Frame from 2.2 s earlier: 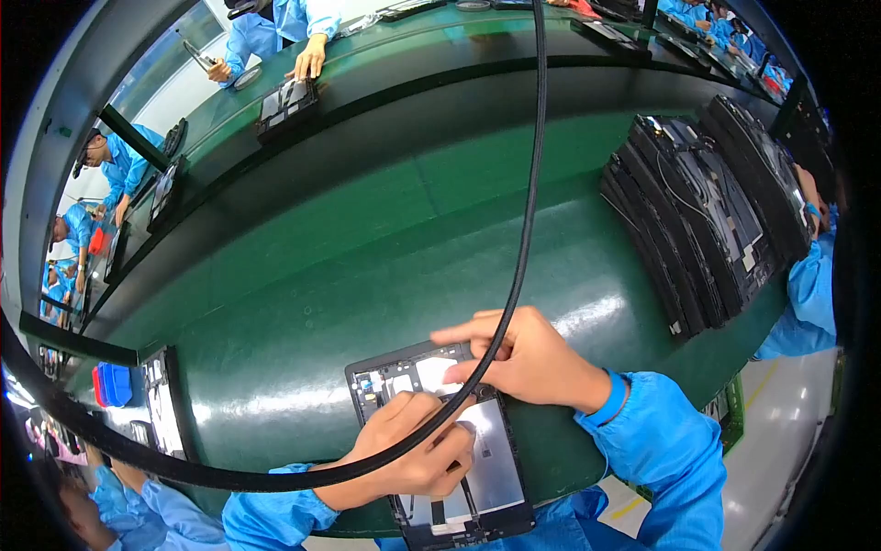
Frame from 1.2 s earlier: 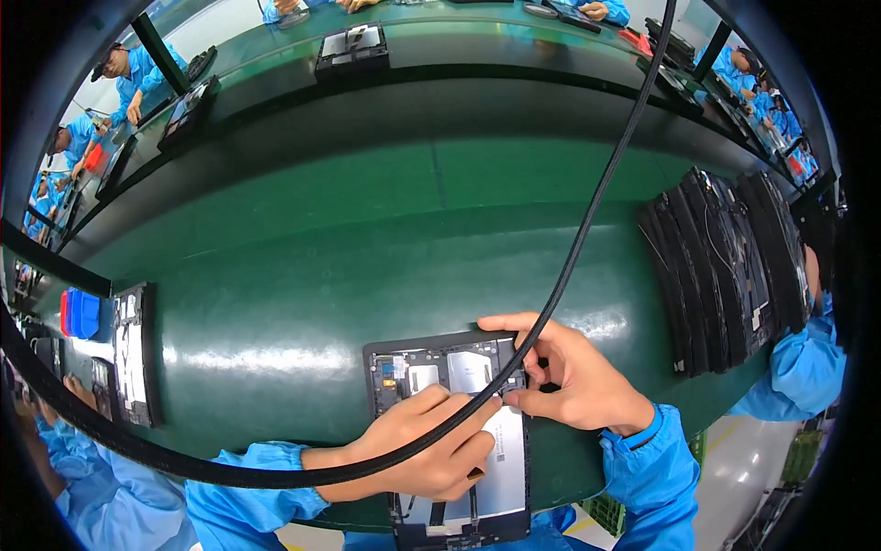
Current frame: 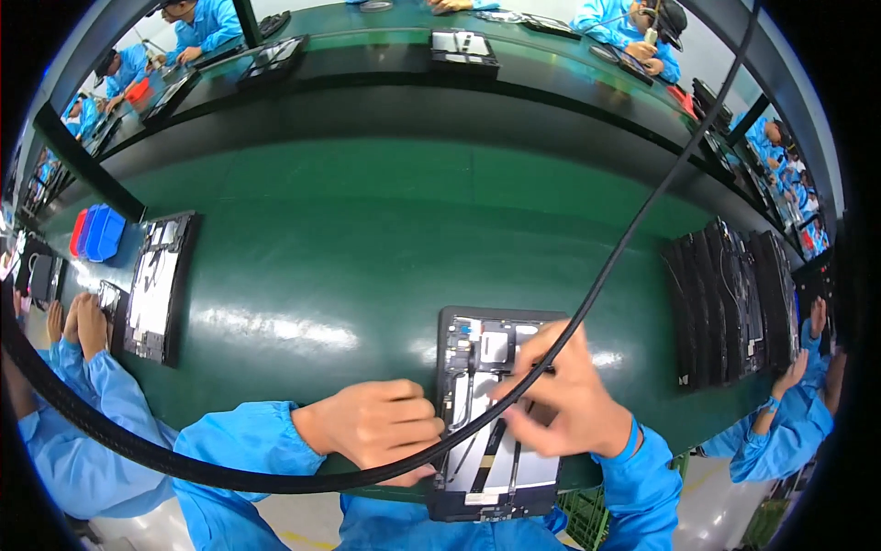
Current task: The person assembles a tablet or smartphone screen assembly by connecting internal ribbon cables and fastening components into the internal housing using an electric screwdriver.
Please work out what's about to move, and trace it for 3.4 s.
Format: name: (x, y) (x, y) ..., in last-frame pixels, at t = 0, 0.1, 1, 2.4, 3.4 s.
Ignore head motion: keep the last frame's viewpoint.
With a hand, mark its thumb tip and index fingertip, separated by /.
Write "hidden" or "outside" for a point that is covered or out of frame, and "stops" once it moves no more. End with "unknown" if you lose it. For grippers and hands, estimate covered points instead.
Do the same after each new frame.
left hand: (429, 454)/(430, 435) (428, 466)/(427, 447) (427, 494)/(427, 473) (433, 457)/(435, 434) (441, 407)/(434, 380)
right hand: (511, 412)/(498, 394) (477, 440)/(466, 421) (486, 458)/(481, 453) (465, 394)/(467, 384) (458, 372)/(455, 358)

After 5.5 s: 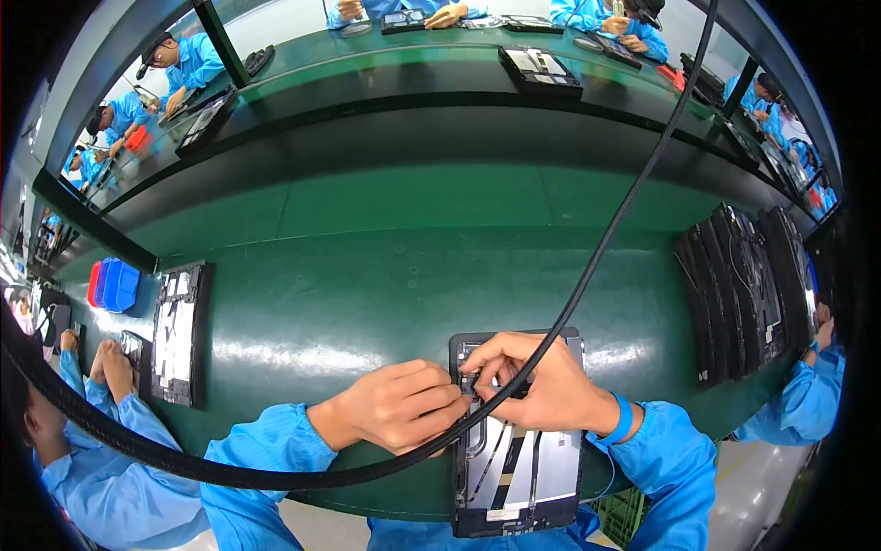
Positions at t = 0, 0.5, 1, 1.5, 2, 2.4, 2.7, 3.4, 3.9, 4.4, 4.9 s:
open black tablet assembly: (516, 435) (518, 434) (539, 478) (515, 413) (434, 174) (406, 177) stops
open black tablet assembly: (750, 282) (750, 282) (750, 282) (750, 282) (755, 270) (750, 280) (520, 402) (500, 431) stops
left hand: (446, 430)/(463, 400) (444, 426)/(463, 399) (421, 419)/(430, 392) (455, 493)/(502, 492) (421, 270)/(429, 240) (429, 338)/(453, 299) (449, 367)/(467, 312) (430, 394)/(469, 316) (433, 405)/(490, 333) (424, 395)/(451, 352) (427, 416)/(446, 399)
right hand: (480, 397)/(471, 372) (477, 384)/(469, 362) (503, 354)/(495, 332) (731, 359)/(766, 337) (765, 355)/(784, 304) (734, 379)/(734, 350) (508, 490)/(470, 477) (497, 362)/(489, 339) (491, 374)/(500, 367) (499, 399)/(512, 390) (506, 400)/(516, 393)

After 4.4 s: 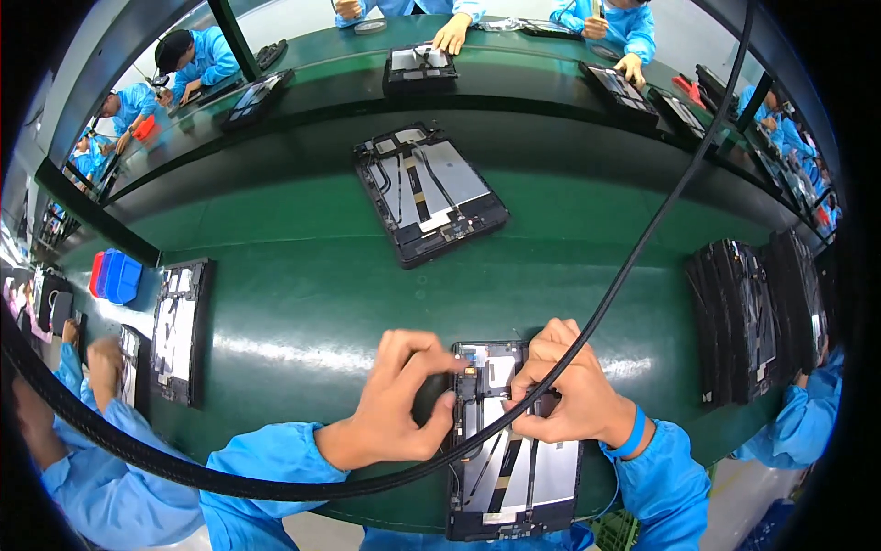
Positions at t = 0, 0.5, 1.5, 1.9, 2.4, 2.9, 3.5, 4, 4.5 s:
left hand: (441, 402)/(471, 362) (442, 423)/(462, 408) (498, 466)/(529, 443) (516, 448)/(550, 417) (531, 457)/(552, 427) (535, 449)/(548, 424) (529, 453)/(552, 420) (537, 452)/(548, 421) (541, 444)/(545, 413)
right hand: (512, 408)/(527, 400) (520, 409)/(530, 403) (571, 391)/(581, 386) (575, 395)/(585, 388) (574, 398)/(584, 390) (566, 374)/(570, 371) (561, 376)/(563, 366) (551, 373)/(555, 357) (552, 375)/(546, 362)

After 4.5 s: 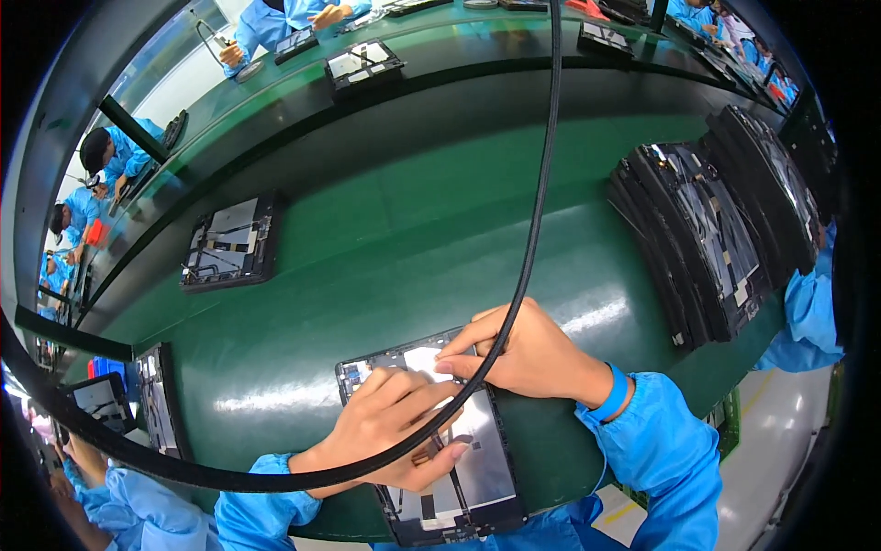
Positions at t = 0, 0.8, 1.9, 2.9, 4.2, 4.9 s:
open black tablet assembly: (434, 437) (447, 437) (474, 422) (490, 408) (498, 390) (500, 391)
left hand: (455, 444)/(450, 411) (477, 443)/(465, 423) (394, 419)/(393, 409) (435, 440)/(439, 441) (445, 437)/(448, 424) (441, 434)/(445, 419)
right hand: (451, 368)/(443, 355) (502, 392)/(459, 354) (511, 347)/(500, 334) (487, 441)/(479, 441) (460, 405)/(456, 395) (460, 397)/(460, 390)

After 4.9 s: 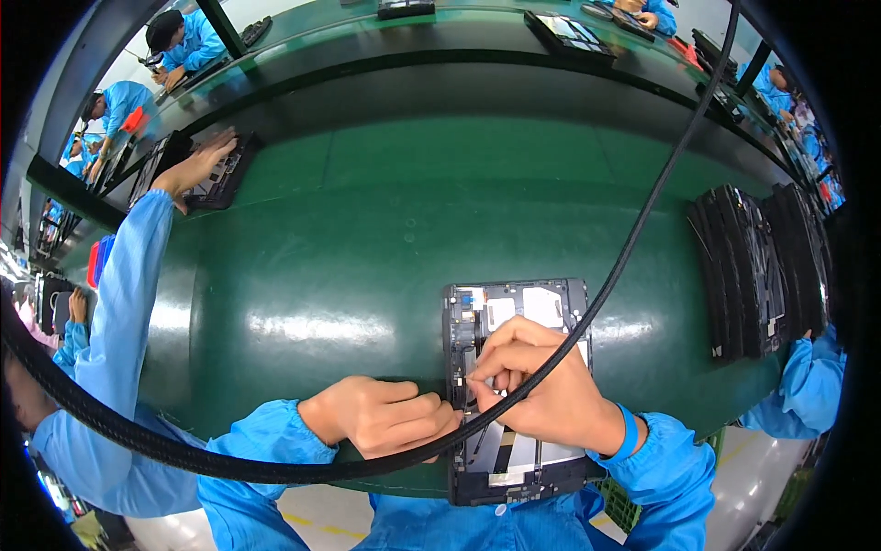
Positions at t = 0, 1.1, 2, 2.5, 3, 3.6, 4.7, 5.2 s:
open black tablet assembly: (520, 393) (524, 392) (525, 395) (517, 402) (520, 405) (521, 423) (392, 94) (355, 99)
open black tablet assembly: (758, 266) (758, 266) (758, 266) (758, 266) (758, 266) (758, 266) (768, 251) (507, 414)
left hand: (439, 428)/(450, 412) (446, 414)/(447, 402) (449, 383)/(450, 360) (448, 380)/(455, 353) (444, 372)/(451, 350) (437, 358)/(446, 344) (400, 209)/(415, 164) (434, 335)/(457, 280)
right hand: (474, 390)/(477, 382) (465, 374)/(463, 366) (476, 348)/(473, 331) (476, 344)/(485, 337) (470, 337)/(478, 332) (541, 306)/(546, 232) (762, 353)/(776, 305) (459, 462)/(450, 424)

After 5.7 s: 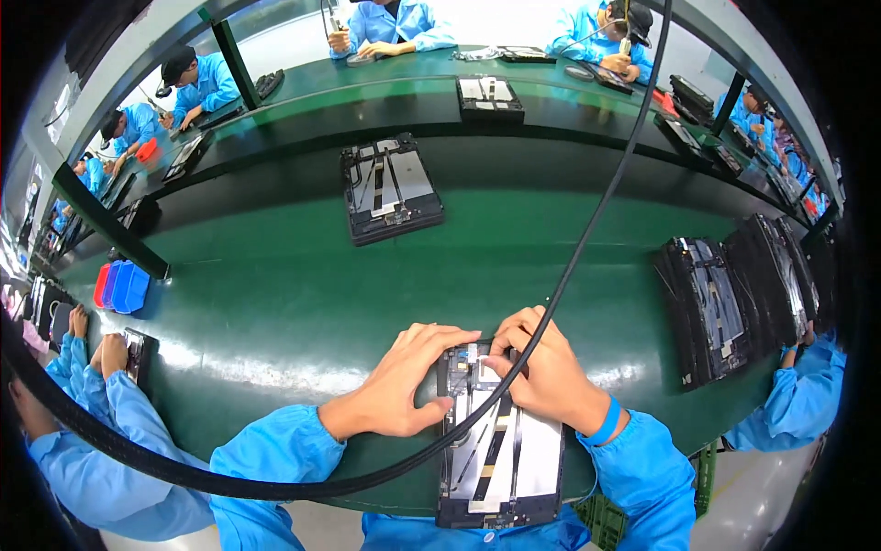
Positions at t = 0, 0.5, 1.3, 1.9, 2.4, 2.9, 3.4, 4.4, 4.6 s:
open black tablet assembly: (501, 434) (512, 427) (527, 418) (534, 413) (535, 413) (543, 412) (551, 414) (544, 412) (543, 412)
left hand: (441, 404)/(476, 335) (450, 406)/(491, 341) (473, 402)/(510, 334) (484, 395)/(514, 325) (483, 413)/(493, 392) (485, 412)/(497, 390) (526, 448)/(534, 410) (550, 453)/(572, 417) (550, 453)/(576, 415)
right hand: (490, 365)/(500, 357) (504, 374)/(509, 358) (513, 366)/(526, 359) (541, 388)/(550, 382) (543, 392)/(553, 387) (571, 386)/(572, 382) (595, 383)/(600, 379) (589, 391)/(597, 385) (590, 392)/(597, 386)

